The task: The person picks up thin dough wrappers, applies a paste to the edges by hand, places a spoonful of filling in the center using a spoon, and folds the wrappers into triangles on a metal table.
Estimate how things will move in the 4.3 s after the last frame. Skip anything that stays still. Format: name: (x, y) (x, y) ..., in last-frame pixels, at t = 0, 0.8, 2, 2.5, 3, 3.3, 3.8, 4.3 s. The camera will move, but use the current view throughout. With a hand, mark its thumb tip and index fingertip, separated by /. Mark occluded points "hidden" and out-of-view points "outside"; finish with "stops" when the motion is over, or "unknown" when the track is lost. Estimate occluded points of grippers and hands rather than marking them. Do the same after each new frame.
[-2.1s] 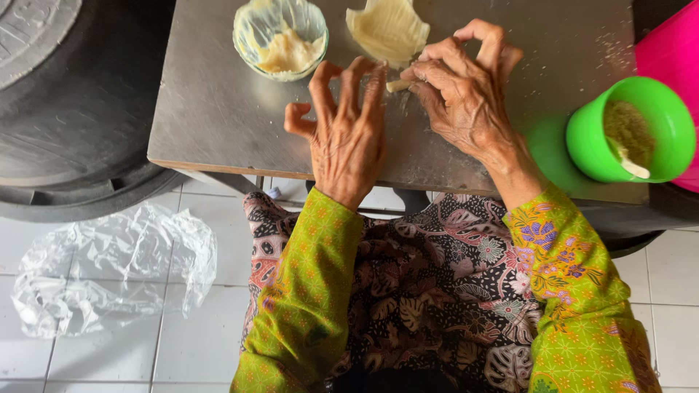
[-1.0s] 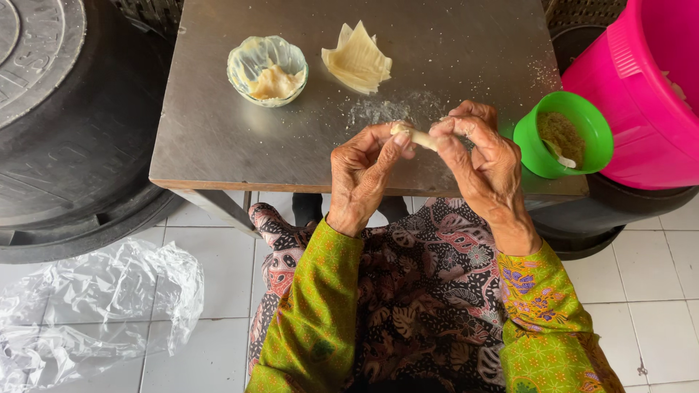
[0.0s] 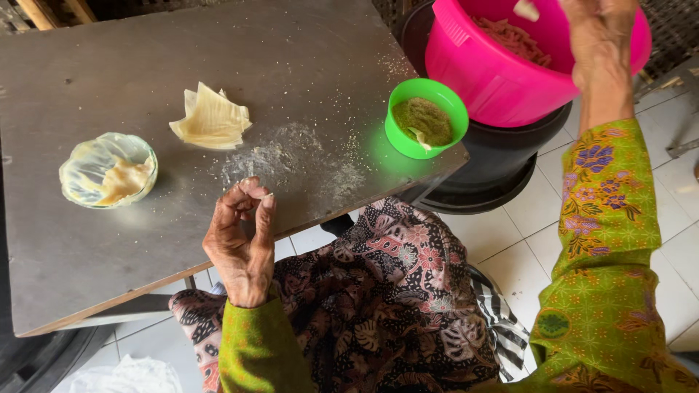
thin triangular dough wrapper: hidden hidden (185, 88) (237, 221) (247, 215) (246, 193) (261, 187) (286, 177)
torn triangular dough wrapper: hidden hidden hidden hidden (198, 200) (156, 218) (183, 209) (179, 196)
left hand: (270, 201)/(257, 187) (192, 235)/(126, 235) (189, 232)/(134, 230) (229, 222)/(213, 202) (186, 228)/(190, 206) (144, 248)/(154, 220) (194, 227)/(175, 208) (188, 209)/(159, 198)

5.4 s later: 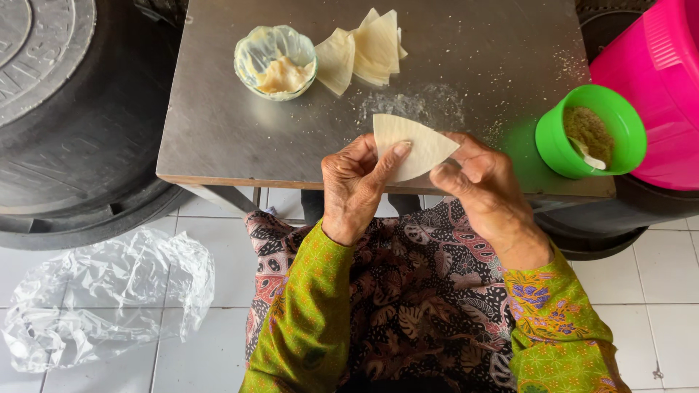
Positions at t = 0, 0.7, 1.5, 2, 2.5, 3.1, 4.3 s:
thin triangular dough wrapper: (411, 145) (389, 133) (392, 143) stops
torn triangular dough wrapper: (334, 61) (334, 61) (338, 62) (370, 46) (368, 54) hidden hidden
left hand: (404, 152)/(406, 146) (386, 174)/(379, 152) (368, 168)/(361, 150) (369, 166)/(360, 148) (369, 166)/(359, 148) (371, 167)/(359, 148) (381, 181)/(371, 158)
right hand: (438, 168)/(427, 139) (399, 171)/(395, 152) (353, 46)/(364, 47) (391, 21)/outside (381, 17)/(370, 5) (302, 59)/(305, 57) (414, 121)/(391, 110)

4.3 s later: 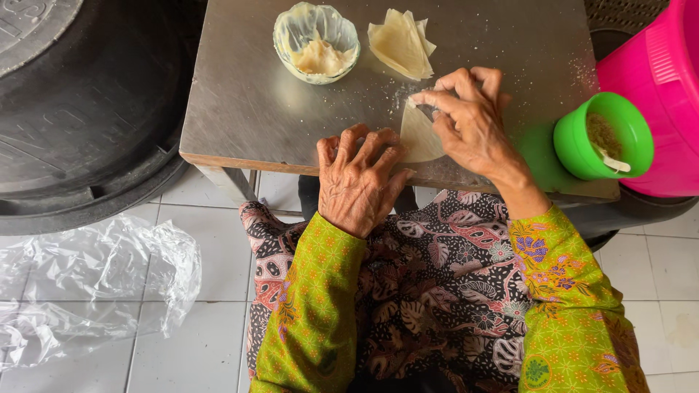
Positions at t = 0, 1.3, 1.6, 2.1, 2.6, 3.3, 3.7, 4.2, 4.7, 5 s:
left hand: (409, 175)/(402, 150) (412, 175)/(404, 149) (411, 174)/(405, 148) (407, 170)/(398, 146) (406, 168)/(398, 144) (408, 170)/(398, 147) (405, 171)/(396, 148) (421, 164)/(405, 143) (430, 156)/(410, 139) (381, 152)/(362, 127)
right hand: (439, 116)/(417, 103) (459, 144)/(438, 137) (458, 140)/(433, 128) (377, 86)/(363, 63) (335, 85)/(350, 63) (441, 121)/(416, 111) (451, 144)/(437, 135) (647, 213)/(658, 204) (553, 223)/(548, 211) (570, 215)/(561, 210)

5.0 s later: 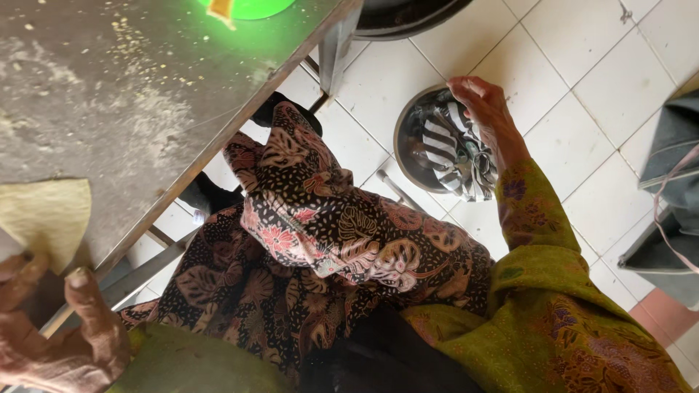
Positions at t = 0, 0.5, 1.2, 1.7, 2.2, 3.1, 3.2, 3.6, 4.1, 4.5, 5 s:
white plastic spoon: (221, 10) (221, 10) (370, 72) (359, 63) (340, 71) (162, 200) (159, 203) (139, 235) (289, 108) (280, 117) (272, 129)
left hand: (119, 270)/(82, 267) (131, 276)/(108, 279) (135, 294)/(90, 284) (139, 294)/(93, 283) (158, 294)/(111, 284) (150, 305)/(110, 297) (149, 303)/(104, 294) (150, 303)/(110, 293) (143, 299)/(109, 292) stops
right hand: (454, 89)/(452, 84) (443, 176)/(444, 157) (374, 52)/(368, 63) (368, 33)/(358, 47) (349, 38)/(344, 48) (112, 213)/(120, 210) (113, 215)/(123, 212) (113, 259)/(113, 246) (328, 125)/(306, 111) (312, 130)/(308, 124) (200, 234)/(170, 225)

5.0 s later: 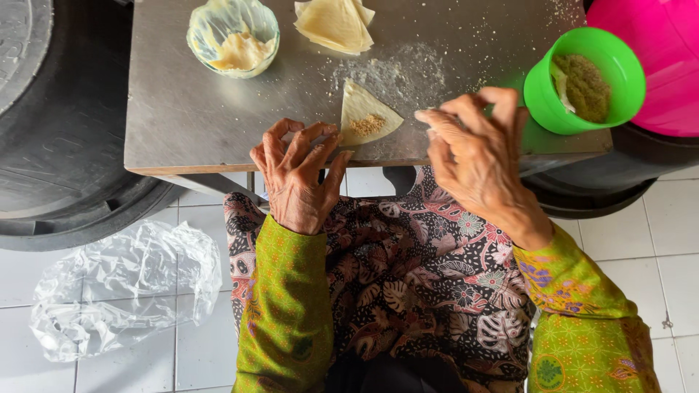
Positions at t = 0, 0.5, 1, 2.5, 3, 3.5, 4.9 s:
thin triangular dough wrapper: (366, 116) (366, 116) (364, 114) (355, 116) (354, 115) (353, 114) (349, 106)
left hand: (345, 155)/(335, 136) (343, 157)/(333, 134) (342, 154)/(329, 131) (342, 157)/(329, 132) (341, 153)/(328, 134) (342, 147)/(340, 140) (343, 136)/(335, 110)
right hand: (435, 133)/(424, 111) (417, 129)/(411, 114) (410, 131)/(404, 116) (383, 122)/(370, 106) (379, 132)/(375, 106) (374, 137)/(376, 114) (368, 134)/(367, 129)

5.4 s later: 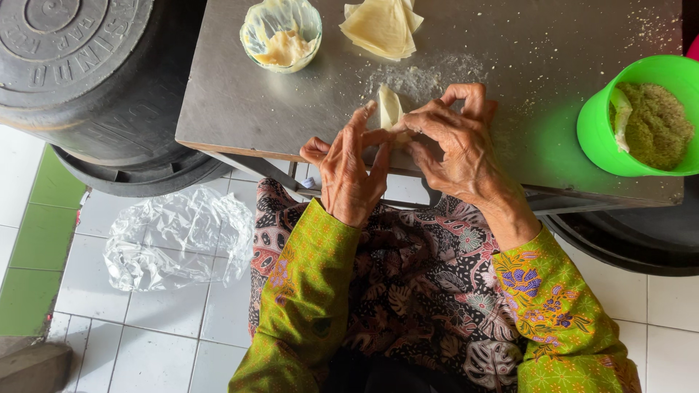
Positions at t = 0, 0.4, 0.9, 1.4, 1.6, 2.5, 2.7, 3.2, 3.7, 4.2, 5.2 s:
left hand: (387, 145)/(369, 103) (387, 149)/(364, 99) (385, 150)/(376, 102) (388, 148)/(379, 103) (385, 145)/(378, 104) (376, 135)/(381, 115) (375, 130)/(382, 113) (380, 129)/(369, 94) (380, 135)/(374, 105) (374, 130)/(372, 105) (376, 132)/(379, 116)
right hand: (402, 143)/(400, 127) (408, 149)/(402, 139) (404, 144)/(404, 130) (400, 137)/(404, 128) (405, 139)/(401, 124) (412, 123)/(399, 113) (406, 126)/(399, 113) (409, 124)/(401, 111) (404, 137)/(400, 125) (403, 127)/(406, 114) (407, 118)/(404, 113)

